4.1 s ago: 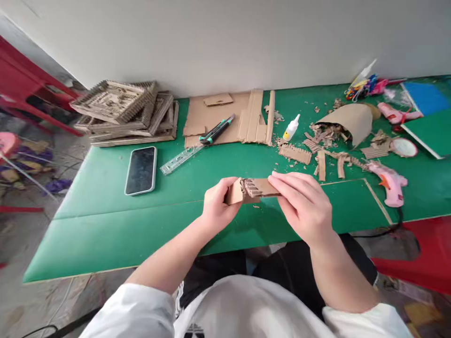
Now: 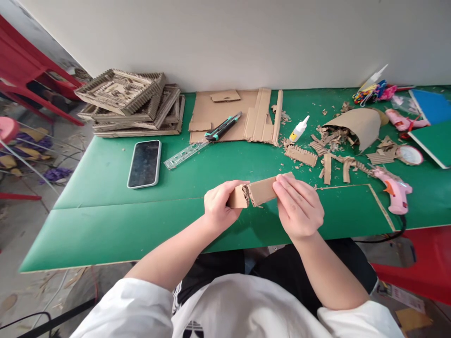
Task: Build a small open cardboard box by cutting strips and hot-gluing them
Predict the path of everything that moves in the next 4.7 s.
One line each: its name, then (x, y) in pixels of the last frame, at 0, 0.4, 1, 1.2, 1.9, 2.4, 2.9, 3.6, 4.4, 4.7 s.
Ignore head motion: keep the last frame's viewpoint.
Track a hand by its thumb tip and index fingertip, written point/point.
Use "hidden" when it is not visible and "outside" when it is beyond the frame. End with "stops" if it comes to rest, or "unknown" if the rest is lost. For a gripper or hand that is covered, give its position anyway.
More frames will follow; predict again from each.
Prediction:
partly built cardboard box: (240, 195) (241, 200) (258, 196) (257, 197) (254, 190) (232, 171) (237, 173) (244, 179) stops
short flat cardboard strip: (268, 190) (265, 194) (268, 210) (269, 214) (284, 204) (275, 177) stops
pink hot glue gun with orange trigger: (395, 188) (395, 188) (395, 188) (395, 188) (395, 188) (395, 188) (395, 188) (399, 188) (351, 177) (341, 174)
left hand: (241, 192)/(246, 186) (242, 194)/(248, 188) (247, 210)/(247, 199) (247, 215)/(248, 202) (242, 199)/(244, 192) (222, 176)/(213, 170) (228, 176)/(224, 169) (234, 179)/(235, 173) (233, 180)/(232, 175) (231, 180)/(229, 177)
right hand: (278, 191)/(272, 185) (275, 195)/(265, 192) (274, 209)/(265, 211) (274, 214)/(265, 214) (292, 202)/(292, 196) (290, 179)/(282, 177) unknown

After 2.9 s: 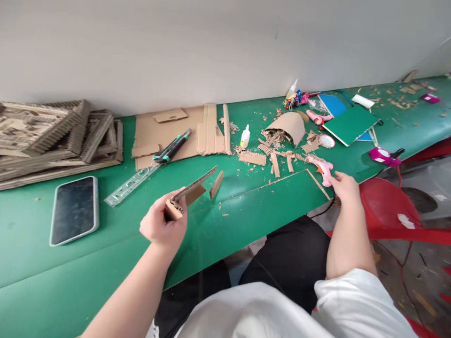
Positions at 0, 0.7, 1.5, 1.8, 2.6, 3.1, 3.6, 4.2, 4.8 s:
partly built cardboard box: (190, 191) (198, 195) (197, 196) (199, 195) (200, 196) (203, 198) (205, 198) (205, 203) (207, 204)
pink hot glue gun with orange trigger: (323, 168) (323, 167) (275, 171) (271, 170) (317, 171) (311, 174) stops
left hand: (181, 196)/(174, 191) (187, 198)/(186, 192) (187, 199)/(183, 195) (185, 199)/(181, 197) (187, 192)/(181, 193) (189, 195)/(183, 199) (192, 198)/(185, 200) (190, 198)/(186, 195) (196, 200)/(191, 198)

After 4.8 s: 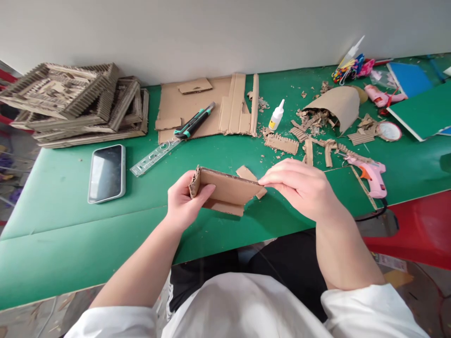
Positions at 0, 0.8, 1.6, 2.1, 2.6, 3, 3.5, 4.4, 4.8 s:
partly built cardboard box: (224, 191) (213, 188) (214, 177) (222, 183) (224, 191) (223, 191) (223, 192) (221, 192) (219, 192)
pink hot glue gun with orange trigger: (371, 174) (371, 174) (371, 173) (410, 153) (314, 192) (296, 194) (292, 195) (292, 195) (294, 192)
left hand: (212, 184)/(207, 181) (209, 186)/(207, 182) (204, 179)/(196, 175) (211, 183)/(209, 177) (217, 191)/(219, 186) stops
right hand: (272, 181)/(259, 187) (258, 187)/(240, 175) (370, 173)/(376, 180) (380, 163)/(390, 159) (289, 198)/(290, 195) (280, 204)/(276, 198) (271, 205)/(272, 196) (272, 206)/(269, 198) (274, 201)/(268, 196)

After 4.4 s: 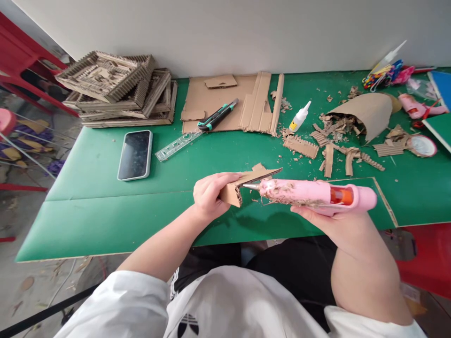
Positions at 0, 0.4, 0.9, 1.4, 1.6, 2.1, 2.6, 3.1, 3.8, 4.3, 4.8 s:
pink hot glue gun with orange trigger: (317, 195) (321, 192) (325, 189) (331, 187) (333, 186) (340, 183) (340, 182) (346, 179) (348, 179) (352, 178) (348, 181)
left hand: (237, 185)/(239, 178) (235, 185)/(238, 178) (237, 186)/(235, 178) (233, 183)/(233, 177) (231, 183)/(232, 177) (229, 182)/(227, 176) stops
right hand: (291, 204)/(291, 196) (294, 200)/(290, 194) (300, 198)/(300, 194) (304, 197)/(303, 196) (304, 198)/(304, 195) (310, 195)/(310, 191) (309, 195)/(310, 191) (314, 192)/(316, 187) (315, 190)/(324, 198) (319, 190)/(337, 202) (314, 193)/(326, 201)

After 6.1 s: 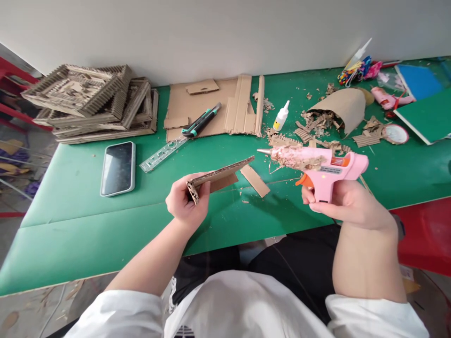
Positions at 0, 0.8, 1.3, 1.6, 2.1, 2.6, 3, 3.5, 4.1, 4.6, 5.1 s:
partly built cardboard box: (217, 178) (214, 175) (212, 175) (212, 174) (216, 176) (206, 168) (207, 165) (209, 165) (217, 172) (236, 183) (217, 178)
short flat cardboard strip: (255, 181) (255, 181) (255, 181) (255, 181) (249, 176) (259, 169) (271, 154) (262, 152) (276, 156) (236, 158) (244, 151)
pink hot glue gun with orange trigger: (321, 167) (316, 158) (404, 167) (401, 169) (395, 172) stops
left hand: (206, 181)/(200, 176) (201, 178)/(193, 175) (200, 177)/(190, 175) (201, 177)/(192, 179) (203, 176)/(195, 179) (192, 171)/(184, 178) (193, 161)/(188, 163) (195, 162)/(192, 162) (204, 169)/(200, 169) (225, 176)/(223, 174) (223, 163)/(219, 167)
right hand: (308, 206)/(307, 193) (316, 188)/(315, 164) (389, 172)/(403, 172) unknown

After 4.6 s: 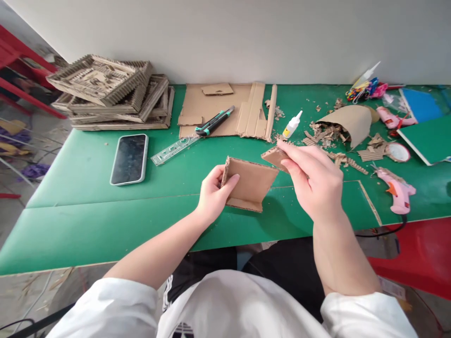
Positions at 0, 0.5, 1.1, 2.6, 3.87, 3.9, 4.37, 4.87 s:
partly built cardboard box: (247, 184) (225, 178) (228, 177) (227, 176) (227, 177) stops
short flat cardboard strip: (277, 157) (258, 153) (254, 165) (239, 169) (240, 170) (240, 171) (241, 165) (241, 164)
left hand: (238, 176)/(235, 174) (234, 164)/(229, 168) (244, 190)/(238, 172) (243, 190)/(239, 170) (243, 191)/(239, 171) (243, 190)/(239, 172) (238, 154)/(239, 157) (212, 134)/(216, 128)
right hand: (286, 161)/(275, 142) (254, 149)/(253, 148) (248, 156)/(257, 165) (245, 165)/(249, 169) stops

